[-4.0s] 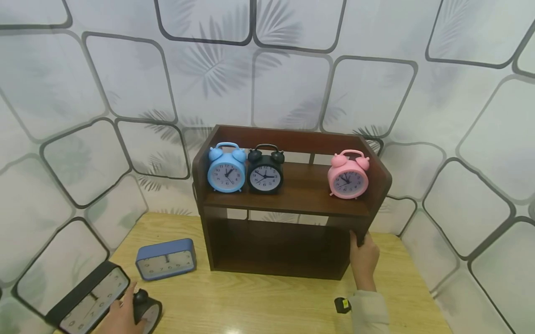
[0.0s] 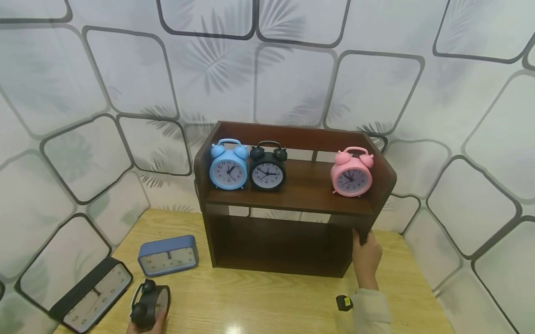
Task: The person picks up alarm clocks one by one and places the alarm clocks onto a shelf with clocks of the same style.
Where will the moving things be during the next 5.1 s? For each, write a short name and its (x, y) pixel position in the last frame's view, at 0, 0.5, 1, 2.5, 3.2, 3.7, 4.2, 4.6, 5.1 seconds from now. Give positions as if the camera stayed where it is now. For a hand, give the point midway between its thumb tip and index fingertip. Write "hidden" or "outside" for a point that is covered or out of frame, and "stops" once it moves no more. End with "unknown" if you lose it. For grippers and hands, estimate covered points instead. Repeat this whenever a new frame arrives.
black twin-bell alarm clock: (151, 306) (154, 305) (157, 304) (182, 279) (200, 261) (217, 249) (234, 238) (254, 226) (279, 207)

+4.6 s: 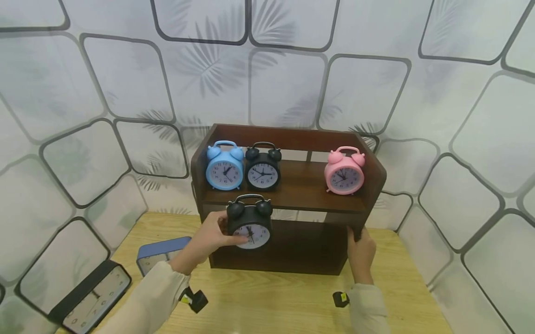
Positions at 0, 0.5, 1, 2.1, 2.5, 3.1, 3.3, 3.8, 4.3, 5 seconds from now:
black twin-bell alarm clock: (250, 225) (274, 205) (298, 188) (311, 182) (310, 182) (310, 182) (309, 178) (308, 176) stops
left hand: (250, 229) (272, 210) (294, 193) (309, 184) (308, 181) (304, 177) (301, 173) (296, 169) stops

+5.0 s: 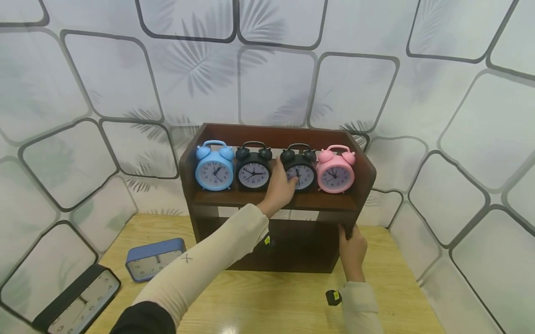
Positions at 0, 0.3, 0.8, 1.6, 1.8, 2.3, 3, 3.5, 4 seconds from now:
left hand: (287, 165) (287, 168) (291, 178) (281, 209) (267, 218) (231, 234) (194, 237) (178, 240) (172, 241)

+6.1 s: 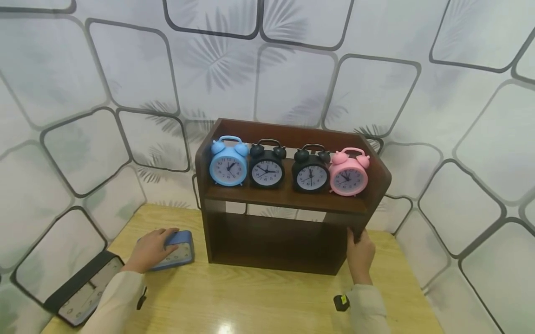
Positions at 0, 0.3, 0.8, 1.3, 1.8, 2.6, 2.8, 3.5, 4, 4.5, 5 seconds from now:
left hand: (179, 237) (180, 238) (179, 239) (179, 241) (165, 242) (158, 247) (155, 249) (152, 258) (156, 262) stops

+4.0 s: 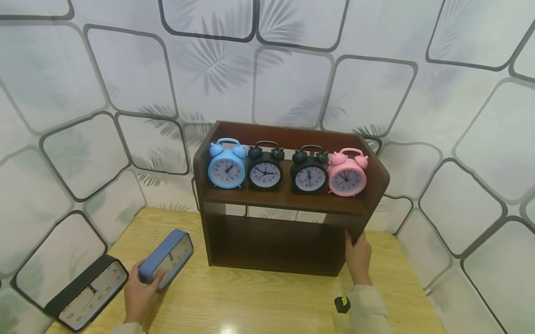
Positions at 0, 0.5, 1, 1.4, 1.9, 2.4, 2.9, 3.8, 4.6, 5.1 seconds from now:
blue rectangular alarm clock: (166, 259) (167, 259) (166, 259) (166, 260) (168, 259) (169, 258) (168, 258) (164, 260) (151, 253) (151, 251)
left hand: (156, 265) (158, 265) (158, 265) (160, 263) (165, 264) (167, 266) (165, 267) (160, 270) (146, 264) (146, 261)

